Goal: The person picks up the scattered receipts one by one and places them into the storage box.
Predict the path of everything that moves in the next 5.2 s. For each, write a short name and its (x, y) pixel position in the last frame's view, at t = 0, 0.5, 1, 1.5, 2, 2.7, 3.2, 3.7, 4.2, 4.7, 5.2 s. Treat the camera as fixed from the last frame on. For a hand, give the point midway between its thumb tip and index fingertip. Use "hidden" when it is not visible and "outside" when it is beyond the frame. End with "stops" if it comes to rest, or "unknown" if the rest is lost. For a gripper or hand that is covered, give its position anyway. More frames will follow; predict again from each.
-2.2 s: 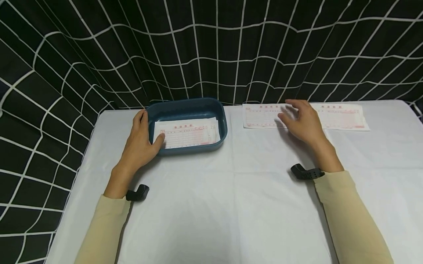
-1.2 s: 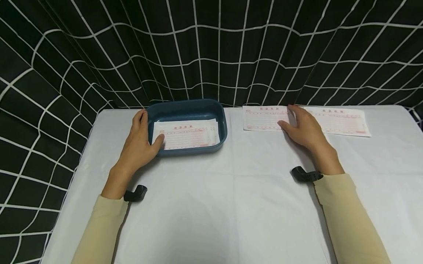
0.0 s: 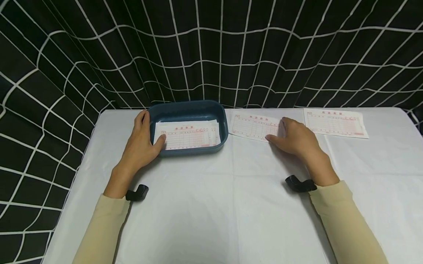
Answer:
white receipt with red print: (256, 127) (251, 128) (254, 121) (256, 105) (220, 113) (195, 127) (187, 136) stops
right hand: (278, 128) (276, 126) (277, 123) (283, 114) (250, 111) (220, 115) (234, 104) (266, 107) (300, 106) (322, 110) (336, 115)

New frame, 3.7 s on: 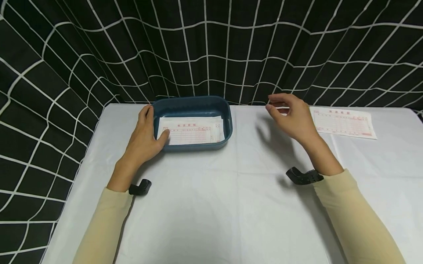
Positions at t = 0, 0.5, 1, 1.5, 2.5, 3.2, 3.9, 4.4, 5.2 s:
white receipt with red print: (342, 122) (342, 122) (342, 122) (342, 122) (344, 121) (341, 121) (331, 121) (314, 113) (236, 119)
right hand: (272, 104) (307, 104) (329, 109) (343, 115) (353, 118) (357, 121) (346, 120) (334, 113) (262, 115)

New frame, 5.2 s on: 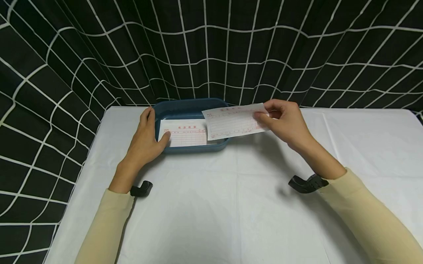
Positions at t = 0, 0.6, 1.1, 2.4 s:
white receipt with red print: (236, 121) (207, 124) (197, 129) (193, 132)
right hand: (262, 117) (233, 115) (224, 116) (284, 127)

